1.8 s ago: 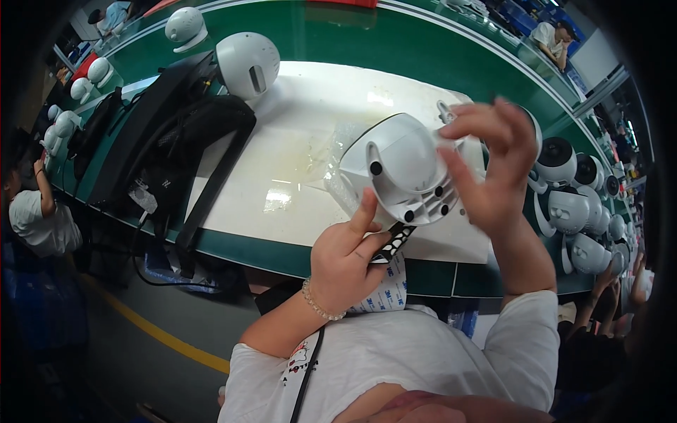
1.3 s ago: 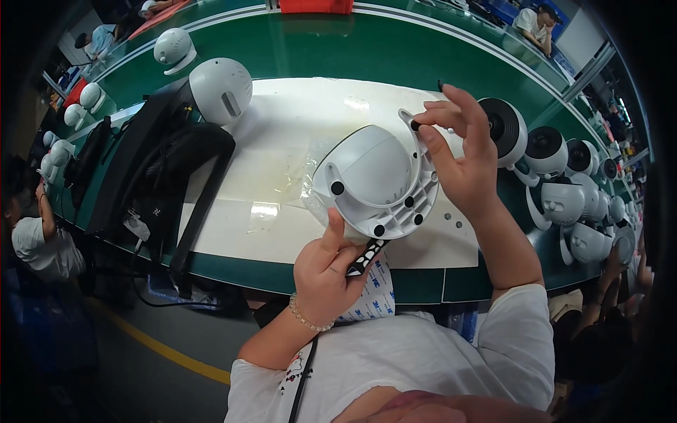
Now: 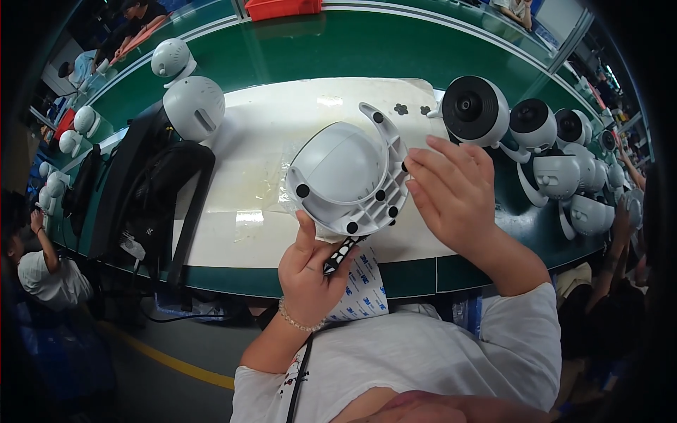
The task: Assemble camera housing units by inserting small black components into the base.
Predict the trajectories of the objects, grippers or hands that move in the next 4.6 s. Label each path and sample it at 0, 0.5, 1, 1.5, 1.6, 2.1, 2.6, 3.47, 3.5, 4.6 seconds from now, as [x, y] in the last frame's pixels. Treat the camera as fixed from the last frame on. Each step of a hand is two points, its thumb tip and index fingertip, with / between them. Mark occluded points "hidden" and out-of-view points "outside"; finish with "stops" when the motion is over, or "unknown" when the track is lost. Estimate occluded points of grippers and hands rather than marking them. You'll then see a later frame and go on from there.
white camera housing with crescent base: [347, 174] [343, 174] [371, 41] [436, 41] stops
white camera housing with crescent base: [171, 59] [171, 59] [171, 59] [171, 59] [171, 59] [219, 35] [293, 176] [330, 171] stops
3M sheet of black adhesive pads: [354, 275] [354, 275] [292, 274] [232, 265] [226, 266] [225, 264] [272, 289] [336, 293] [337, 294] [339, 274]
left hand: [350, 251]/[337, 245] [346, 251]/[336, 245] [278, 273]/[263, 274] [223, 258]/[216, 254] [224, 257]/[218, 248] [223, 252]/[214, 231] [264, 294]/[251, 285] [334, 291]/[313, 289] [334, 291]/[314, 290] [336, 271]/[322, 265]
right hand: [419, 184]/[415, 168] [398, 154]/[377, 157] [360, 45]/[366, 46] [272, 64]/[271, 60] [236, 72]/[235, 68] [251, 36]/[259, 32] [374, 119]/[367, 117] [384, 281]/[384, 259] [385, 278]/[388, 268] [389, 257]/[415, 211]

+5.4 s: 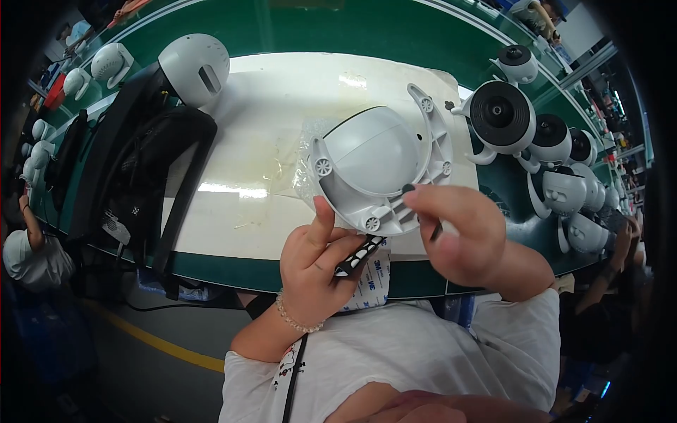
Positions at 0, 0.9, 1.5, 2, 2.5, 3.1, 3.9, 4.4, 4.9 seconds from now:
3M sheet of black adhesive pads: [366, 270] [362, 270] [361, 270] [363, 271] [361, 270] [349, 277] [351, 277] [369, 280] [365, 285]
left hand: [353, 258]/[359, 244] [356, 249]/[355, 238] [356, 248]/[355, 235] [356, 250]/[356, 238] [357, 249]/[354, 238] [344, 280]/[324, 270] [343, 277]/[323, 273] [362, 291]/[345, 268] [364, 287]/[348, 278]
right hand: [427, 223]/[417, 211] [459, 188]/[482, 159] [411, 193]/[447, 94] [437, 109]/[426, 101] [429, 134]/[429, 107] [476, 234]/[465, 153] [461, 97]/[432, 88] [410, 274]/[411, 249] [405, 273]/[411, 267]

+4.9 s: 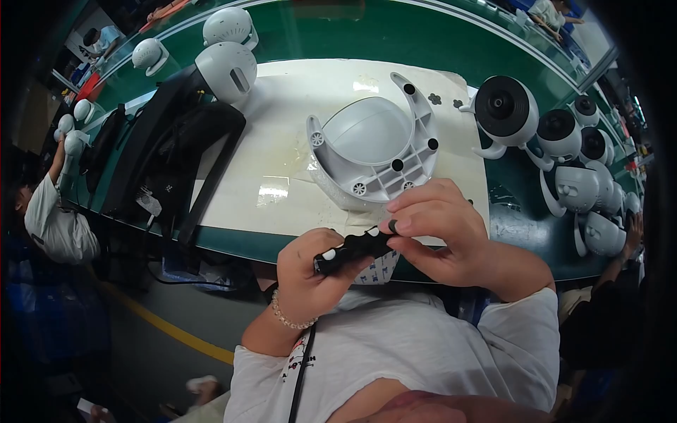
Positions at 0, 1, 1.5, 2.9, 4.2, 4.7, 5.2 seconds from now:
white camera housing with crescent base: [371, 141] [371, 141] [372, 144] [343, 161] [453, 29] [462, 35] [462, 35]
white camera housing with crescent base: [230, 29] [230, 29] [230, 29] [230, 29] [230, 29] [355, 8] [340, 77]
3M sheet of black adhesive pads: [362, 253] [371, 239] [378, 245] [377, 248] [351, 232] [346, 231] [346, 235]
left hand: [365, 260]/[349, 249] [369, 239]/[356, 221] [372, 223]/[367, 209] [372, 222]/[373, 210] [343, 228]/[326, 211] [338, 228]/[325, 210] [339, 236]/[332, 213]
right hand: [399, 242]/[398, 228] [429, 197]/[451, 137] [423, 212]/[423, 190] [350, 142]/[346, 134] [429, 49]/[434, 49] [348, 62]/[356, 44] [414, 35]/[401, 51]

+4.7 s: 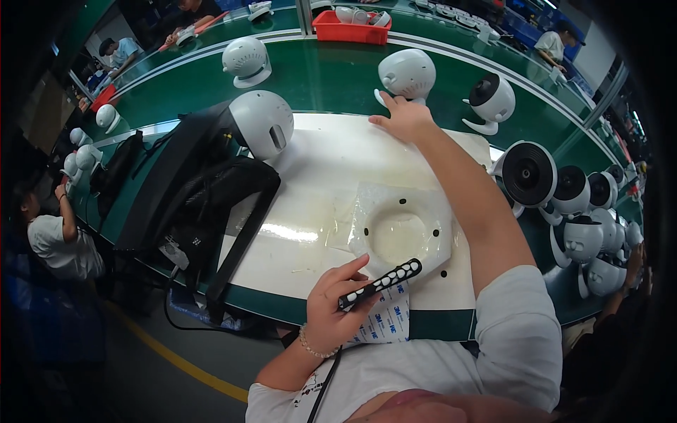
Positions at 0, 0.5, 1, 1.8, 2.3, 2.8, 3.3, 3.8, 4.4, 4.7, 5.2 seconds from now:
white camera housing with crescent base: [407, 76] [417, 184] [418, 220] [418, 220] [418, 220] [411, 221] [413, 220] [411, 220] stops
3M sheet of black adhesive pads: [382, 300] [382, 303] [402, 314] [400, 324] [407, 308] [410, 307] [409, 308] [408, 310] stops
small black round pad: hidden hidden hidden hidden hidden [451, 215] [476, 253] [459, 260] [451, 261] [451, 262] [444, 264]
left hand: [373, 295]/[365, 282] [374, 303]/[371, 285] [389, 315]/[389, 306] [404, 316]/[391, 314] [405, 316]/[383, 317] [408, 297]/[406, 288] [401, 295]/[400, 289] stops
right hand: [379, 118]/[387, 99] [467, 120]/[450, 133] [447, 293]/[452, 267] [423, 339]/[430, 342] [444, 347]/[453, 362] [458, 245]/[472, 202] [478, 260]/[501, 220] [467, 262]/[484, 238] [474, 224]/[472, 216] [474, 220]/[471, 213] [488, 219]/[475, 189]

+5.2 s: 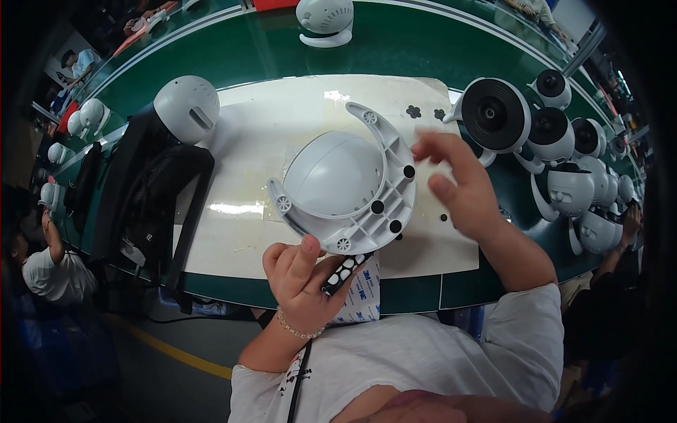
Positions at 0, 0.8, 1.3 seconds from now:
white camera housing with crescent base: [341, 184] [355, 189] [343, 185]
white camera housing with crescent base: [325, 19] [358, 14] [401, 63]
small black round pad: [395, 226] [412, 230] [398, 219]
right hand: [433, 168]/[414, 134] [341, 53]/[349, 41] [403, 120]/[401, 106]

